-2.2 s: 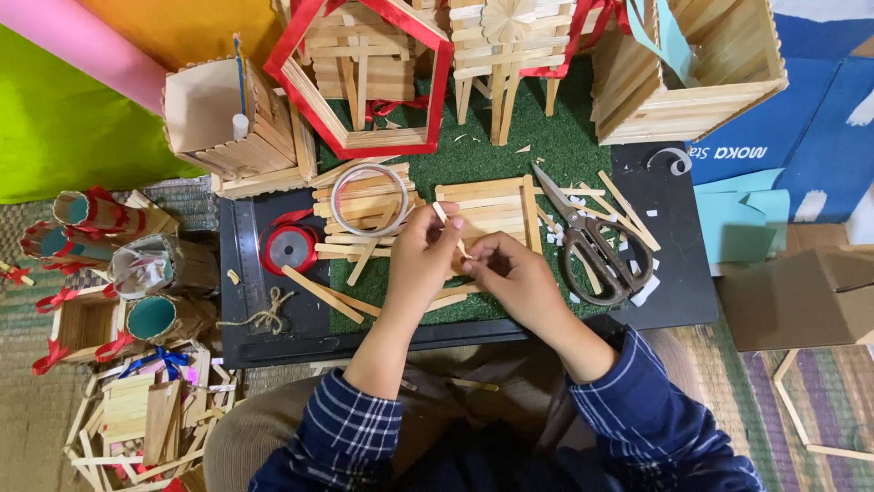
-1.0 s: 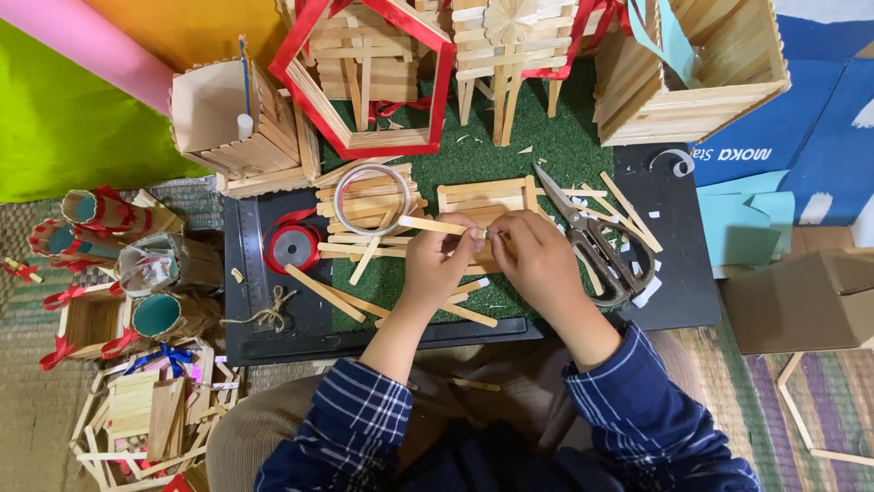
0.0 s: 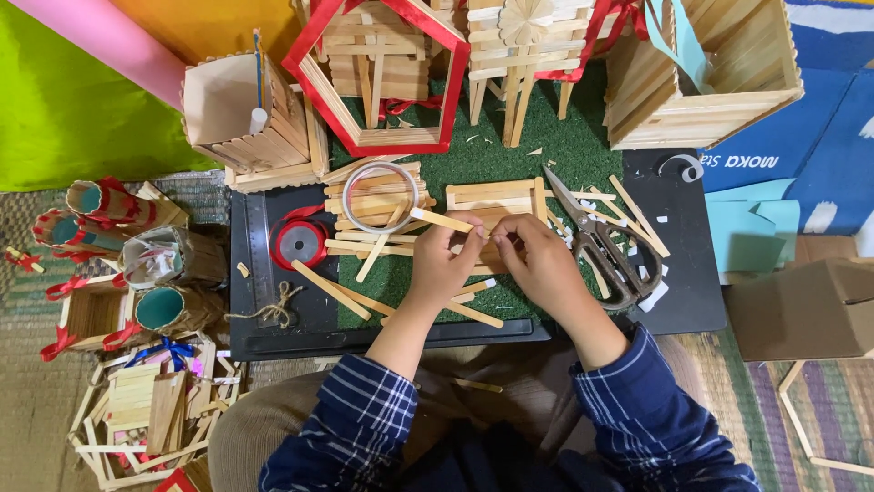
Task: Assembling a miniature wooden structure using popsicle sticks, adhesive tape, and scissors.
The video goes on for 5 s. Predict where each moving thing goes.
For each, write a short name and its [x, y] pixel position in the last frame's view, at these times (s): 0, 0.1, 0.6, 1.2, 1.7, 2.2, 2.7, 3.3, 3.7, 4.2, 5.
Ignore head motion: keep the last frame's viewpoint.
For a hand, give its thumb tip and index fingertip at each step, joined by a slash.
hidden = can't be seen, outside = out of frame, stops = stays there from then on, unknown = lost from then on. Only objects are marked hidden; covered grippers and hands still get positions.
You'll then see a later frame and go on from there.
popsicle stick with taped ends: [448, 223] [448, 223] [447, 226] [453, 228] [443, 227] [453, 239] [471, 256] [465, 245] [476, 255] [468, 253] [456, 229]
left hand: [479, 230]/[482, 224] [481, 229]/[483, 225] [479, 231]/[483, 227] [484, 239]/[489, 227] [480, 232]/[481, 223] [492, 234]/[491, 223] [497, 234]/[508, 230] [494, 230]/[497, 220] [497, 234]/[507, 223] [496, 236]/[504, 226] [475, 236]/[487, 248]
right hand: [498, 239]/[501, 238] [497, 238]/[500, 239] [497, 236]/[499, 235] [506, 231]/[516, 213] [498, 234]/[493, 223] [507, 232]/[500, 219] [509, 235]/[503, 225] [510, 234]/[506, 223] [508, 238]/[506, 228] [513, 237]/[511, 232] [597, 195]/[598, 197]

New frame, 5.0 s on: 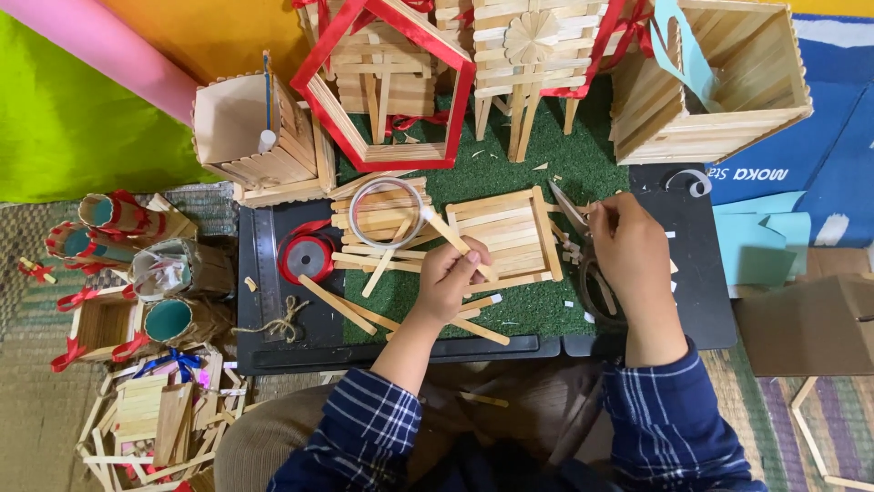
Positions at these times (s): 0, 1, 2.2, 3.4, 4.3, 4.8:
popsicle stick with taped ends: [459, 245] [518, 231] [468, 270] [471, 275] [462, 267] [463, 269]
left hand: [477, 252]/[490, 264] [449, 241]/[469, 209] [494, 254]/[502, 247] [499, 255]/[510, 248] [492, 251]/[500, 242] [493, 253]/[502, 243]
right hand: [600, 210]/[601, 212] [579, 215]/[573, 200] [512, 249]/[507, 243] [509, 253]/[510, 249] [506, 249]/[504, 240] [510, 247]/[505, 242]

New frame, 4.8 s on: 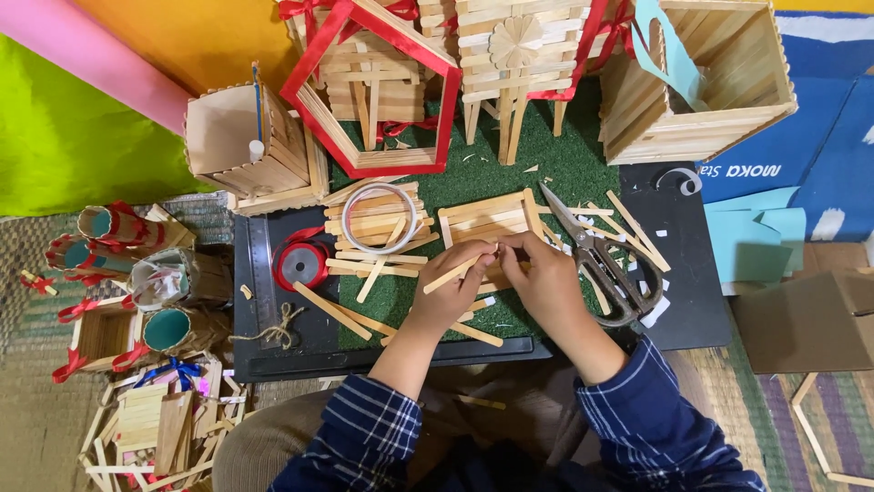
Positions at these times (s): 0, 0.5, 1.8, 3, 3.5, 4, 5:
popsicle stick with taped ends: [459, 271] [460, 271] [460, 267] [464, 276] [434, 260] [437, 260] [455, 251]
left hand: [488, 255]/[497, 245] [490, 254]/[498, 247] [491, 254]/[496, 246] [492, 260]/[496, 248] [467, 240]/[479, 231] [438, 225]/[449, 201] [441, 233]/[442, 233]
right hand: [505, 248]/[500, 243] [505, 251]/[498, 246] [503, 253]/[498, 247] [503, 255]/[504, 247] [608, 205]/[597, 212] [574, 213]/[573, 197] [464, 262]/[454, 237]

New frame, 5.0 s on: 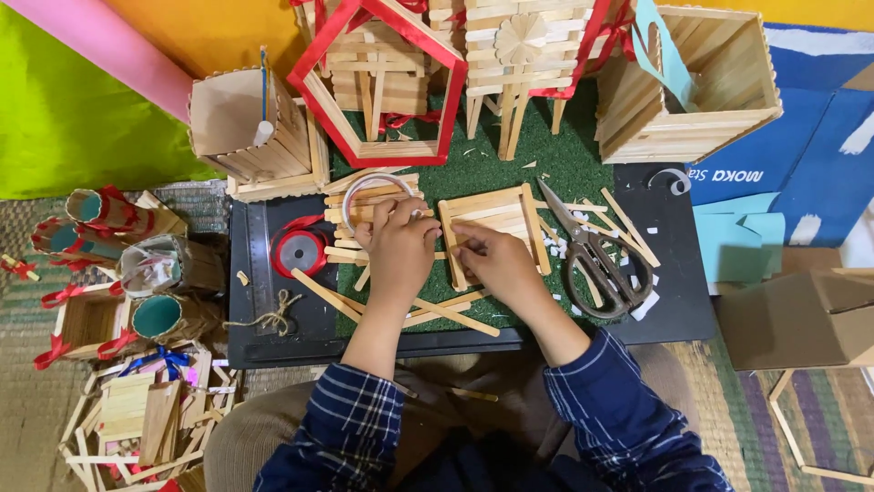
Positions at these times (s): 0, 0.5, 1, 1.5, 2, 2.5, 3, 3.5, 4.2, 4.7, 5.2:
popsicle stick with taped ends: [452, 246] [451, 246] [451, 246] [452, 245] [450, 245] [452, 243] [452, 243] [449, 220] [449, 228] hidden hidden
square popsicle-stick tray: [494, 236] [494, 236] [494, 236] [494, 236] [494, 236] [494, 236] [494, 236] [497, 214] [503, 223] [505, 240] [498, 216]
left hand: [438, 228]/[439, 228] [439, 225]/[439, 229] [446, 225]/[439, 226] [447, 224]/[441, 228] [444, 222]/[437, 228] [444, 221]/[439, 230] [442, 222]/[437, 229] [441, 227]/[443, 208] [447, 236]/[443, 215] [440, 231]/[462, 223] [446, 239]/[454, 227]
right hand: [460, 257]/[450, 232] [454, 257]/[448, 230] [455, 259]/[451, 231] [455, 258]/[452, 233] [467, 275]/[456, 264] [456, 285]/[456, 284] [525, 235]/[524, 223] [538, 218]/[557, 192] [542, 222]/[575, 191] [531, 229]/[541, 235] [509, 222]/[512, 216]

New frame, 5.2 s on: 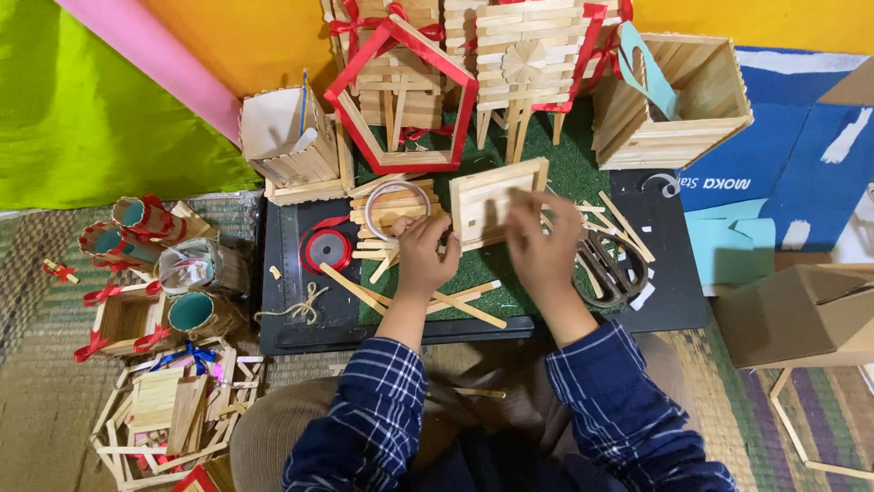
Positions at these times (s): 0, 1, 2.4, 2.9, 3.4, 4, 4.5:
square popsicle-stick tray: [498, 205] [496, 202] [499, 204] [471, 175] [444, 160] [456, 166] [463, 171]
popsicle stick with white tape tabs: [462, 294] [462, 294] [462, 294] hidden hidden [491, 235] [481, 255]
plain popsicle stick: [468, 309] [468, 309] [468, 309] [454, 299] [444, 277] stops
left hand: [454, 226]/[461, 216] [448, 223]/[450, 206] [457, 223]/[450, 192] [437, 211]/[432, 199] [418, 202]/[414, 192] [428, 207]/[420, 197] [436, 211]/[428, 199]
right hand: [509, 214]/[511, 207] [532, 218]/[545, 191] [538, 220]/[547, 198] [456, 311]/[451, 295] [465, 284]/[450, 279] [496, 246]/[490, 229] [540, 205]/[538, 191]

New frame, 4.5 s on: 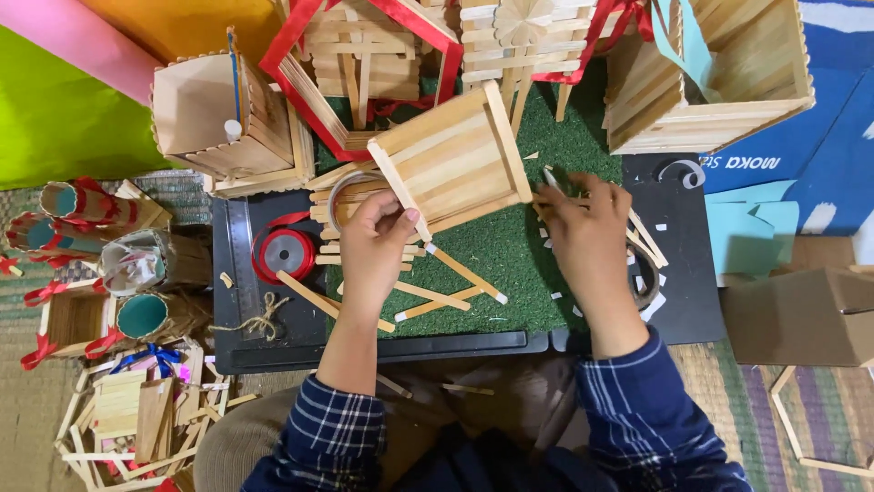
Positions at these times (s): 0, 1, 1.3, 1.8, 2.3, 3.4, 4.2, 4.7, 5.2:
square popsicle-stick tray: [449, 160] [428, 146] [431, 145] [436, 151] [451, 197] [416, 243] [437, 224] [486, 193] [488, 207]
short cut popsicle stick piece: [531, 205] [524, 212] [525, 203] [560, 187] [509, 232] [504, 231] [544, 243] [552, 227] [551, 235]
left hand: [415, 212]/[406, 195] [397, 203]/[387, 182] [399, 202]/[390, 182] [403, 205]/[398, 187] [423, 218]/[429, 200] [455, 223]/[460, 203] [418, 189]/[430, 173] [446, 232]/[434, 199] [450, 237]/[446, 219]
right hand: [543, 206]/[540, 189] [530, 208]/[515, 205] [534, 202]/[515, 198] [560, 192]/[551, 172] [512, 238]/[497, 220] [499, 248]/[492, 215] [510, 253]/[512, 249] [535, 230]/[545, 222] [536, 239]/[547, 228]

